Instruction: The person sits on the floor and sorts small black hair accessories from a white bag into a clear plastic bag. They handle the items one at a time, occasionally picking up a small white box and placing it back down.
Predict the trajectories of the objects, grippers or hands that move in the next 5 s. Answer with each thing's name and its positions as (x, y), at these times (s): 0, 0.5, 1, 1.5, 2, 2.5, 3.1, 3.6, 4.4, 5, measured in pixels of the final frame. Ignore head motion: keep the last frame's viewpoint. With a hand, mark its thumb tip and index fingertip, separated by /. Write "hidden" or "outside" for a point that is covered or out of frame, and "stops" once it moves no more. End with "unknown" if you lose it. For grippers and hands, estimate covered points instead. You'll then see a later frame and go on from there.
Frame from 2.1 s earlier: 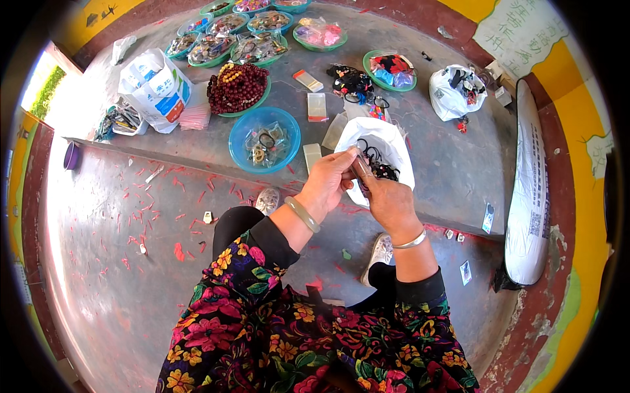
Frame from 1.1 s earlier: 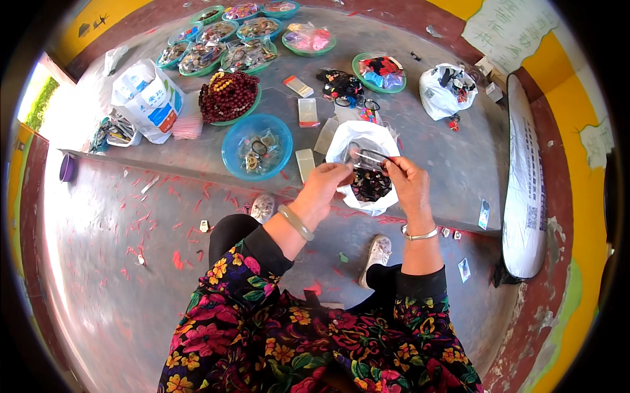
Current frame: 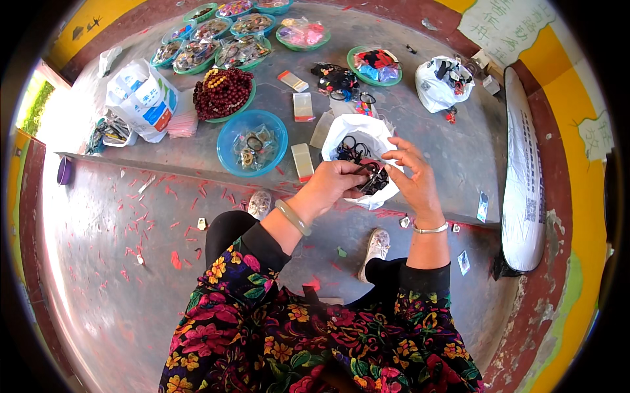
small clear plastic bag: (368, 174) (370, 173) (370, 177) (365, 175) (365, 172) (368, 170) (365, 171) (366, 170) (356, 154) (354, 150)
black hair tie: (368, 177) (370, 176) (368, 180) (363, 177) (363, 176) (365, 172) (365, 172) (364, 170) (351, 146) (344, 144)
red adhesive backing strip: (369, 161) (375, 159) (378, 162) (372, 157) (370, 153) (375, 153) (369, 155) (369, 155) (346, 133) (340, 128)
left hand: (365, 178)/(370, 174) (366, 176)/(373, 168) (366, 178)/(374, 170) (359, 167)/(368, 165) (359, 167)/(368, 162) (358, 161)/(369, 161) (358, 159)/(364, 161) (356, 158)/(362, 159) (337, 141)/(345, 142) (331, 137)/(337, 137)
right hand: (387, 170)/(387, 156) (381, 178)/(380, 163) (374, 183)/(373, 178) (372, 177)/(373, 169) (370, 168)/(376, 156) (377, 159)/(374, 157) (375, 162)/(373, 159) (375, 160)/(372, 157) (374, 166)/(371, 164) (374, 165)/(371, 167)

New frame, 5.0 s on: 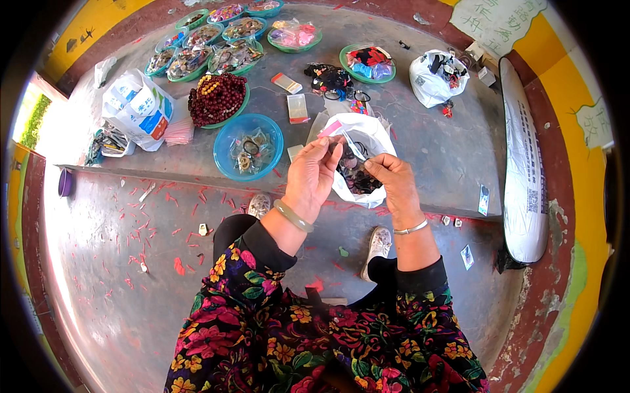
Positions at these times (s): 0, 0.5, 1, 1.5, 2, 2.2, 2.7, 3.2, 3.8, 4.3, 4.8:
small clear plastic bag: (346, 149) (362, 167) (363, 168) (360, 167) (358, 172) (357, 173) stops
black hair tie: (336, 144) (357, 166) (359, 167) (355, 166) hidden hidden hidden hidden hidden hidden hidden
red adhesive backing strip: (331, 129) (359, 151) (366, 152) (364, 152) (361, 156) (361, 157) hidden hidden hidden hidden hidden
left hand: (323, 138)/(329, 138) (351, 154)/(356, 155) (353, 155)/(362, 155) (351, 157)/(361, 155) (358, 163)/(365, 159) (357, 167)/(364, 161) (355, 171)/(364, 163) (352, 173)/(363, 166) (350, 176)/(359, 171) stops
right hand: (367, 164)/(365, 166) (371, 158)/(369, 153) (380, 155)/(376, 154) (386, 151)/(384, 148) (366, 164)/(366, 158) (367, 166)/(367, 161) (365, 170)/(366, 169) stops

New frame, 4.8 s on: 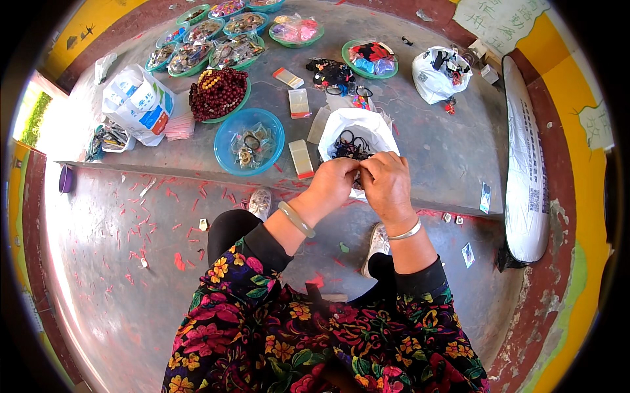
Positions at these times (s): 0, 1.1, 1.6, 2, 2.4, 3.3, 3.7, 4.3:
small clear plastic bag: (358, 172) (361, 172) (356, 170) (344, 162) (339, 159) (349, 162) (356, 166) (358, 168)
black hair tie: hidden hidden (351, 169) (341, 159) (336, 156) (344, 155) (353, 163) (357, 165)
red adhesive backing strip: hidden hidden (374, 157) (383, 154) (330, 238) hidden hidden hidden
left hand: (354, 172)/(363, 167) (357, 170)/(361, 164) (351, 158)/(358, 160) (335, 147)/(343, 149) (331, 143)/(338, 145) (334, 143)/(342, 145) (346, 152)/(355, 153) (349, 154)/(357, 154)
right hand: (365, 169)/(366, 167) (369, 165)/(369, 163) (384, 154)/(381, 152) (394, 153)/(392, 151) (341, 232)/(335, 232) (359, 177)/(357, 173) (368, 162)/(367, 159) (369, 161)/(367, 155)

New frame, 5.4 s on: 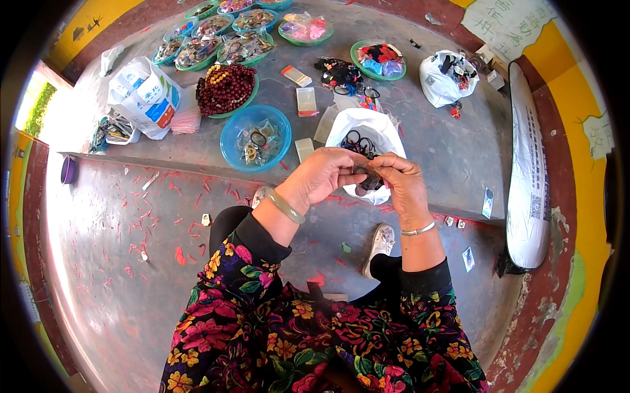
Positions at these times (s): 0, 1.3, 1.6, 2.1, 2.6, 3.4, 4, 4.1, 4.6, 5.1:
small clear plastic bag: (366, 176) (355, 161) (369, 174) (365, 179) (367, 178) (363, 184) (366, 181) (366, 182) (364, 178) (354, 160)
black hair tie: (361, 173) (350, 159) (355, 168) (363, 182) (366, 183) (358, 188) (363, 182) (363, 182) (360, 178) (345, 158)
left hand: (355, 155)/(366, 159) (349, 146)/(355, 147) (361, 166)/(365, 164) (365, 169)/(369, 173) (366, 168)/(370, 162) (362, 172)/(365, 171) (364, 169)/(364, 170) (364, 171)/(364, 171) (362, 167)/(361, 170) (341, 144)/(344, 148)
right hand: (378, 170)/(374, 164) (378, 198)/(372, 193) (377, 174)/(378, 170) (375, 179)/(378, 177) (379, 174)/(380, 172) (376, 176)/(377, 178) (372, 170)/(373, 169) (371, 172)/(373, 170) (377, 170)/(378, 171) (407, 151)/(393, 156)

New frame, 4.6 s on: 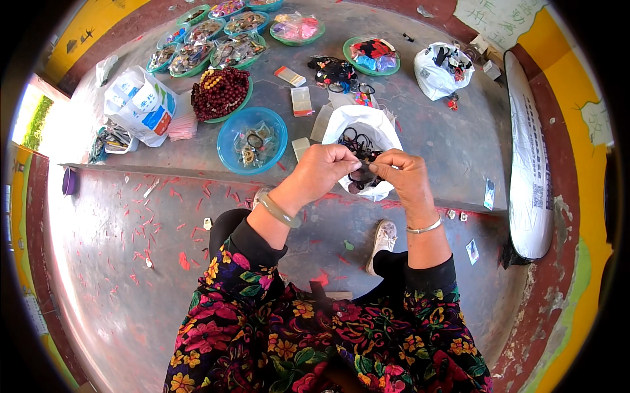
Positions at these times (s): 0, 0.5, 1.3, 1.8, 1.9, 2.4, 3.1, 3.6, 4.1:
small clear plastic bag: (360, 175) (349, 157) (349, 153) (351, 152) (348, 152) (345, 149) (349, 151) (349, 148) (348, 146)
black hair tie: (356, 175) (340, 155) (341, 150) (344, 151) (341, 150) (336, 140) stops
left hand: (357, 164)/(357, 167) (335, 142)/(339, 146) (333, 138)/(337, 139) (337, 139)/(341, 141) (335, 138)/(339, 140) (325, 131)/(332, 132) stops
right hand: (373, 167)/(374, 167) (403, 146)/(389, 151) (370, 167)/(362, 172) (364, 165)/(357, 167) (360, 168)/(355, 170) (358, 164)/(354, 165) (348, 168)/(344, 172) (369, 156)/(366, 154) (367, 159)/(366, 156)

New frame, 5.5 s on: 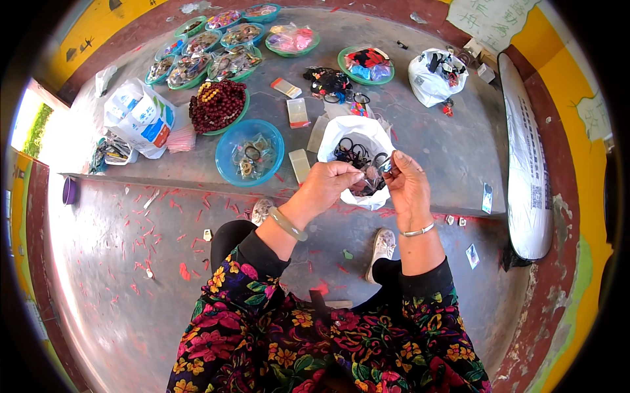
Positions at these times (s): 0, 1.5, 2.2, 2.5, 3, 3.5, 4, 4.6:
small clear plastic bag: (374, 173) (375, 167) (267, 144) (257, 150) stops
black hair tie: (381, 161) (382, 157) (263, 147) hidden hidden hidden hidden hidden
stack of clear bags with red edge: (300, 165) (300, 165) (300, 165) (300, 165) (300, 165) (305, 165) (302, 149) (361, 179)
left hand: (362, 174)/(366, 177) (357, 169)/(366, 168) (267, 160)/(270, 158) (296, 182)/(299, 182) (303, 178)/(294, 183) (306, 170)/(291, 169) (309, 152)/(307, 146) (360, 191)/(363, 174)
right hand: (400, 154)/(397, 153) (402, 154)/(397, 152) (406, 152)/(397, 149) (422, 150)/(413, 146) (416, 153)/(405, 150) (409, 156)/(398, 154) (395, 156)/(385, 153) (373, 162)/(377, 164)

